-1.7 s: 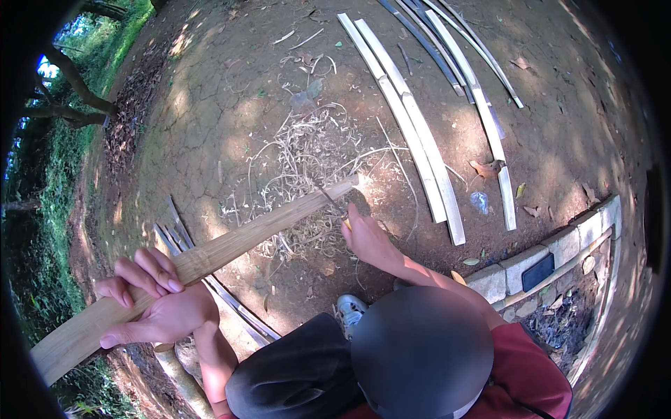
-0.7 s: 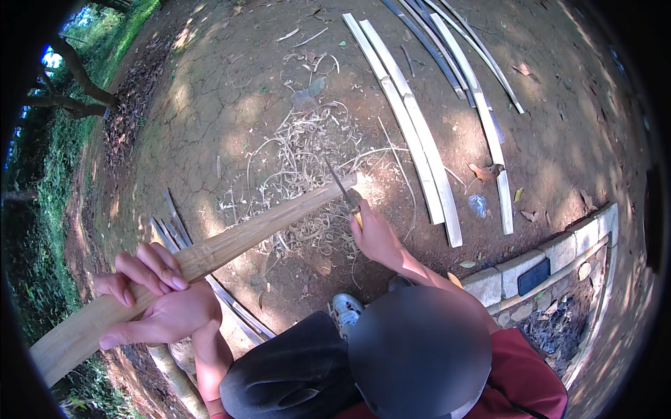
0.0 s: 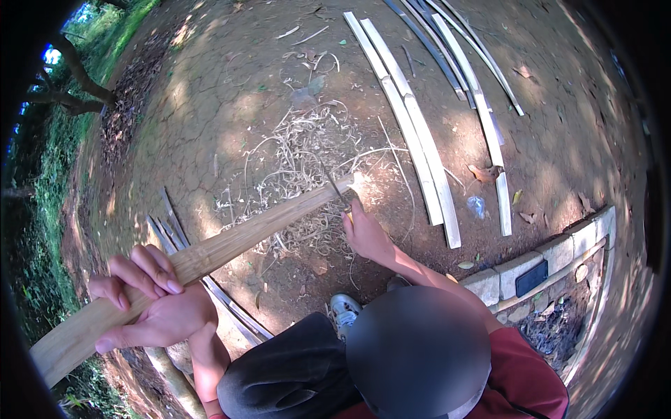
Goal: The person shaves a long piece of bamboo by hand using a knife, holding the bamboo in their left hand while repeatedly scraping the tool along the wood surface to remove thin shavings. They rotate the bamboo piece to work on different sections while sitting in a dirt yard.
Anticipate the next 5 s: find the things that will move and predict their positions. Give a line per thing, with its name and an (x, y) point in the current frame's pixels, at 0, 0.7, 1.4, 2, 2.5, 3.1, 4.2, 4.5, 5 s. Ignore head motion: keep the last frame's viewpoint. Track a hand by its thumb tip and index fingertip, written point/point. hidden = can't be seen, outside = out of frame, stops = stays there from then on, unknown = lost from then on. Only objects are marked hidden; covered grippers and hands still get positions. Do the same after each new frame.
long wide bamboo slat: (215, 251) (201, 275) (201, 275) (200, 246) (190, 253) (109, 282) (176, 254) (203, 236) (209, 229)
knife with yellow handle: (338, 192) (315, 214) (318, 213) (389, 165) (344, 201) (307, 203) (306, 188) (327, 176) (318, 186)
left hand: (97, 355)/(123, 291) (110, 376)/(132, 310) (114, 371)/(137, 305) (62, 332)/(86, 280) (38, 310)/(44, 259) (89, 325)/(114, 256) (108, 350)/(132, 263) (108, 356)/(134, 264) (101, 350)/(132, 259)
right hand: (345, 217)/(353, 212) (330, 238)/(338, 226) (334, 235)/(342, 223) (399, 200)/(410, 193) (369, 236)/(382, 218) (328, 229)/(338, 209) (323, 215)/(330, 204) (336, 206)/(343, 197) (334, 203)/(341, 196)

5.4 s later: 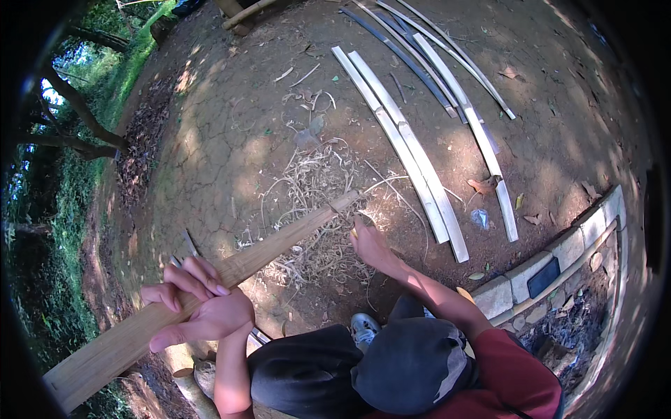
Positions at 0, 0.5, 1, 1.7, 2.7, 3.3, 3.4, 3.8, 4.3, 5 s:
long wide bamboo slat: (237, 267) (236, 263) (235, 258) (220, 258) (227, 241) (234, 246) (237, 248) (243, 243) (227, 252) (220, 259)
knife with yellow handle: (340, 215) (341, 215) (321, 227) (330, 221) (330, 219) (323, 225) (321, 233) (326, 224) (317, 237) (336, 221)
left hand: (149, 354)/(173, 295) (140, 347)/(166, 290) (135, 340)/(161, 287) (127, 325)/(152, 279) (116, 311)/(144, 267) (120, 318)/(149, 271) (119, 330)/(151, 275) (120, 321)/(154, 265) (106, 318)/(141, 263) (114, 322)/(148, 261)
right hand: (348, 236)/(355, 229) (346, 235)/(352, 226) (338, 241)/(344, 229) (339, 240)/(345, 231) (337, 236)/(343, 227) (339, 247)/(346, 236) (338, 253)/(344, 241) (344, 241)/(350, 232) (334, 261)/(340, 250) (345, 241)/(351, 233)

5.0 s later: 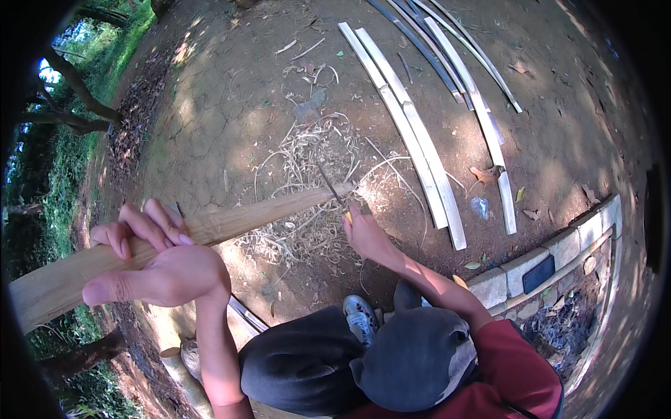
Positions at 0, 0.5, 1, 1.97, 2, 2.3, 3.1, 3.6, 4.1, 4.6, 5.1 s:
long wide bamboo slat: (210, 228) (212, 214) (188, 256) (186, 251) (189, 249) (186, 242) (202, 250) (202, 247) (216, 247) (213, 242) (204, 245)
knife with yellow handle: (337, 196) (346, 192) (339, 205) (354, 189) (357, 188) (338, 195) (344, 189) (338, 193) (344, 198) (355, 191) (350, 187)
left hand: (83, 306)/(126, 230) (80, 276)/(131, 206) (101, 329)/(136, 261) (102, 321)/(135, 258) (102, 320)/(136, 257) (92, 298)/(126, 243) (107, 334)/(140, 260) (99, 319)/(131, 254) (104, 333)/(137, 261) (98, 325)/(132, 254) (99, 323)/(128, 258)
right hand: (345, 217)/(352, 209) (351, 213)/(355, 209) (348, 230)/(354, 220) (358, 213)/(361, 204) (361, 211)/(364, 203) (351, 215)/(353, 208) (354, 215)/(357, 206) (350, 214)/(353, 208) (351, 214)/(357, 202) (359, 210)/(364, 203) (354, 209)/(358, 206)

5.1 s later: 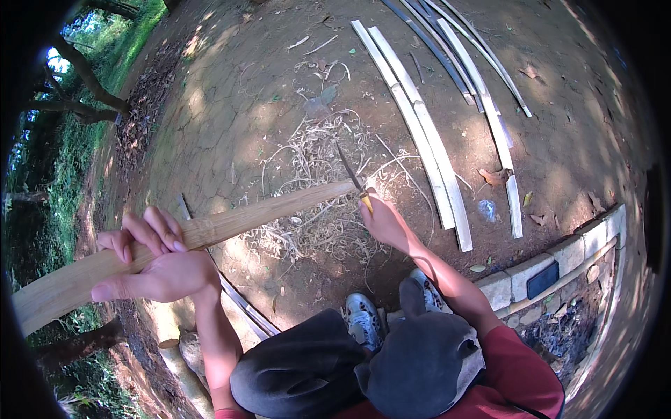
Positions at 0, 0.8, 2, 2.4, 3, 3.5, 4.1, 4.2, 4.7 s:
long wide bamboo slat: (208, 231) (211, 249) (224, 229) (226, 231) (225, 233) (229, 225) (228, 225) (226, 224) (221, 229)
knife with yellow handle: (356, 183) (321, 216) (313, 201) (305, 201) (308, 201) (325, 201) (301, 207) (323, 201) (315, 205)
left hand: (94, 307)/(129, 242) (108, 334)/(140, 260) (91, 315)/(127, 240) (91, 321)/(126, 242) (89, 318)/(125, 240) (86, 317)/(127, 232) (86, 309)/(122, 233) (86, 307)/(121, 233) (90, 313)/(124, 242)
right hand: (360, 205)/(364, 203) (337, 243)/(343, 228) (334, 231)/(338, 218) (328, 235)/(334, 224) (331, 225)/(340, 215) (344, 230)/(353, 216) (326, 235)/(334, 226) (335, 225)/(343, 217) (340, 231)/(347, 214)

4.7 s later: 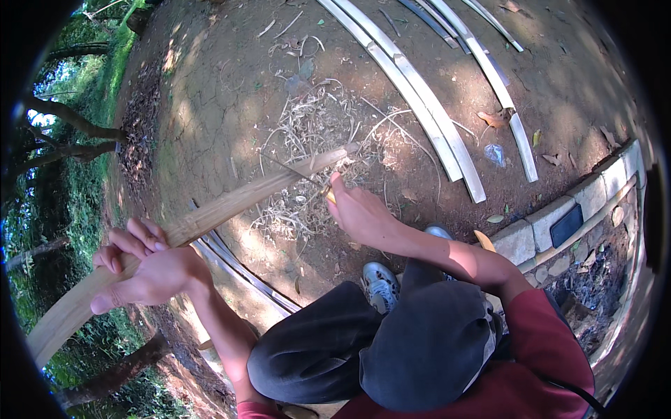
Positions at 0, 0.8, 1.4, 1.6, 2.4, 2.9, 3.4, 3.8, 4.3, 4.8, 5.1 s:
long wide bamboo slat: (197, 222) (198, 218) (204, 207) (206, 207) (211, 212) (214, 195) (209, 194) (197, 203) (185, 223) (194, 241) (204, 248)
knife with yellow handle: (306, 179) (353, 164) (308, 177) (303, 173) (305, 180) (342, 157) (351, 161) (389, 152) (412, 166) (424, 121) (403, 110)
left hand: (96, 318)/(116, 253) (91, 311)/(115, 246) (83, 300)/(111, 240) (83, 301)/(110, 242) (83, 312)/(110, 247) (71, 287)/(106, 224) (76, 280)/(109, 226) (90, 286)/(118, 235) (106, 288)/(126, 248) (118, 315)/(127, 285) (124, 307)/(132, 297)
right hand: (336, 200)/(342, 182) (360, 177)/(366, 167) (331, 192)/(339, 178) (330, 198)/(337, 182) (332, 206)/(337, 190) (358, 179)/(362, 172) (363, 179)/(367, 172) (398, 173)/(404, 164) (421, 184)/(428, 184) (406, 152)/(409, 148) (385, 139)/(394, 130)

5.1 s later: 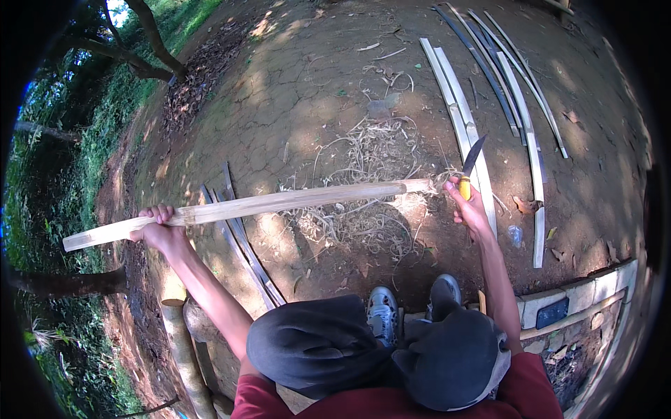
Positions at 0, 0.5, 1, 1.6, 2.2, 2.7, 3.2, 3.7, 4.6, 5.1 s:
long wide bamboo slat: (246, 206) (247, 216) (263, 220) (252, 227) (279, 233) (265, 217) (277, 216) (313, 210) (280, 212) (290, 208)
knife with yellow handle: (469, 170) (461, 173) (463, 167) (473, 181) (458, 187) (509, 195) (459, 191) (492, 185) (472, 203) (425, 207)
left hand: (131, 221)/(148, 216) (122, 238)/(140, 228) (123, 250)/(140, 239) (123, 245)/(139, 243) (125, 246)/(142, 239) (134, 238)/(141, 243) (127, 249)/(150, 235) (155, 239)/(167, 226) (153, 247)/(175, 227) (155, 251)/(177, 228)
right hand: (448, 186)/(453, 183) (438, 193)/(444, 192) (439, 196)/(446, 196) (452, 207)/(468, 194) (444, 203)/(444, 203) (478, 198)/(480, 200) (439, 203)/(439, 206) (465, 200)/(467, 199) (469, 214)/(467, 218) (430, 223)/(432, 226)

